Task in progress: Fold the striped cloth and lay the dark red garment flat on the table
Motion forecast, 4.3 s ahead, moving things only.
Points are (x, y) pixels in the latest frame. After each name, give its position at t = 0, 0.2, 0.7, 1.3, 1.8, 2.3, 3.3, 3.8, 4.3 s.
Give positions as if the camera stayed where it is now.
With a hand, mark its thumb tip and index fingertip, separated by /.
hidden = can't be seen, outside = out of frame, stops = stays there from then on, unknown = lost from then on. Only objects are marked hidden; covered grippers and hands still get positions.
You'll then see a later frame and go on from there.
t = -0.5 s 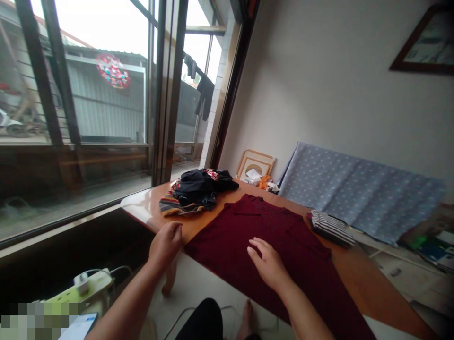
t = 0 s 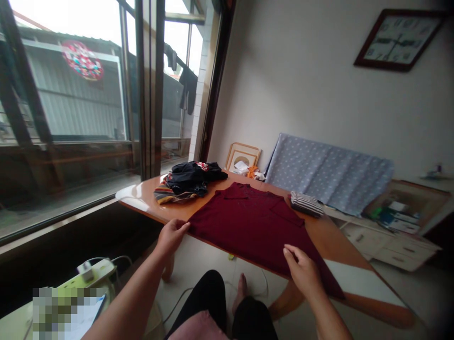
left hand: (190, 224)/(186, 226) (191, 222)/(188, 225) (197, 225)/(194, 229) (227, 244)/(227, 235) (231, 251)/(238, 243) (236, 255)/(241, 250) (238, 257)/(239, 258) (236, 259)/(240, 259) (234, 261)/(240, 257)
right hand: (287, 251)/(284, 246) (302, 261)/(299, 256) (272, 275)/(270, 273) (259, 269)/(255, 261) (257, 264)/(260, 246) (255, 271)/(253, 254) (263, 269)/(255, 261) (264, 247)/(266, 237) (254, 238)/(259, 230)

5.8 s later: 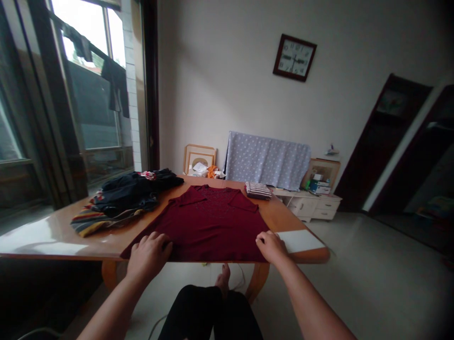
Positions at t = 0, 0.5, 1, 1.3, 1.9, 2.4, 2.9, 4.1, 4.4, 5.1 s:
left hand: (172, 242)/(169, 243) (179, 214)/(176, 219) (189, 192)/(187, 196) (189, 195)/(188, 199) (191, 196)/(190, 200) (191, 196)/(190, 200) (191, 197)/(190, 201) (191, 202)/(190, 205) stops
right hand: (259, 240)/(258, 240) (249, 220)/(247, 222) (240, 204)/(239, 206) (234, 196)/(234, 199) (220, 193)/(218, 191) (219, 192)/(220, 191) (221, 190)/(220, 189) (202, 188)/(200, 188) (198, 190)/(195, 190) (217, 189)/(217, 189)

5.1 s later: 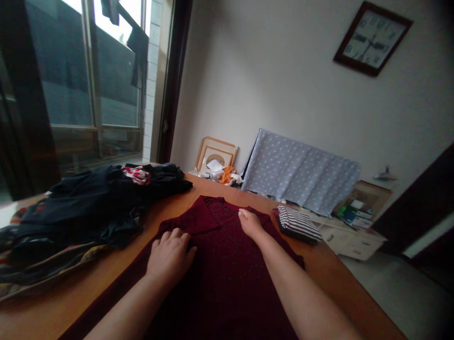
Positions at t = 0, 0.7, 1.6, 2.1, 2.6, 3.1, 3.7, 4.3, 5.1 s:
dark red shirt: (221, 272) (229, 275) (230, 288) (230, 296) (236, 296) (235, 299) (234, 302) (230, 297) (234, 276)
left hand: (194, 247)/(190, 244) (196, 246)/(190, 242) (201, 250)/(191, 246) (203, 252)/(191, 245) (194, 284)/(189, 261) (167, 327)/(171, 287) (165, 327)/(169, 286) (164, 329)/(169, 283) (196, 212)/(195, 213)
right hand: (240, 214)/(238, 210) (277, 248)/(278, 240) (295, 321)/(291, 291) outside outside outside outside outside (283, 240)/(278, 239)

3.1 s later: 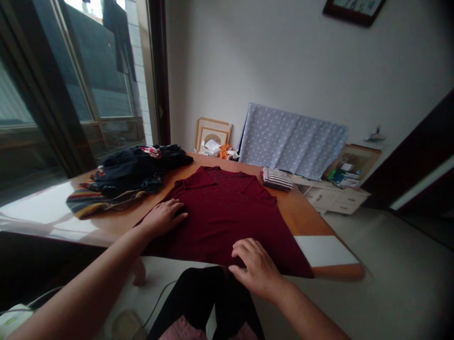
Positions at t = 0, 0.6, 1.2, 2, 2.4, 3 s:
left hand: (187, 216)/(186, 206) (186, 216)/(185, 206) (186, 217)/(185, 205) (196, 172)/(196, 174) unknown
right hand: (235, 269)/(234, 260) (236, 264)/(236, 264) (258, 248)/(255, 249) (256, 184)/(254, 185) unknown

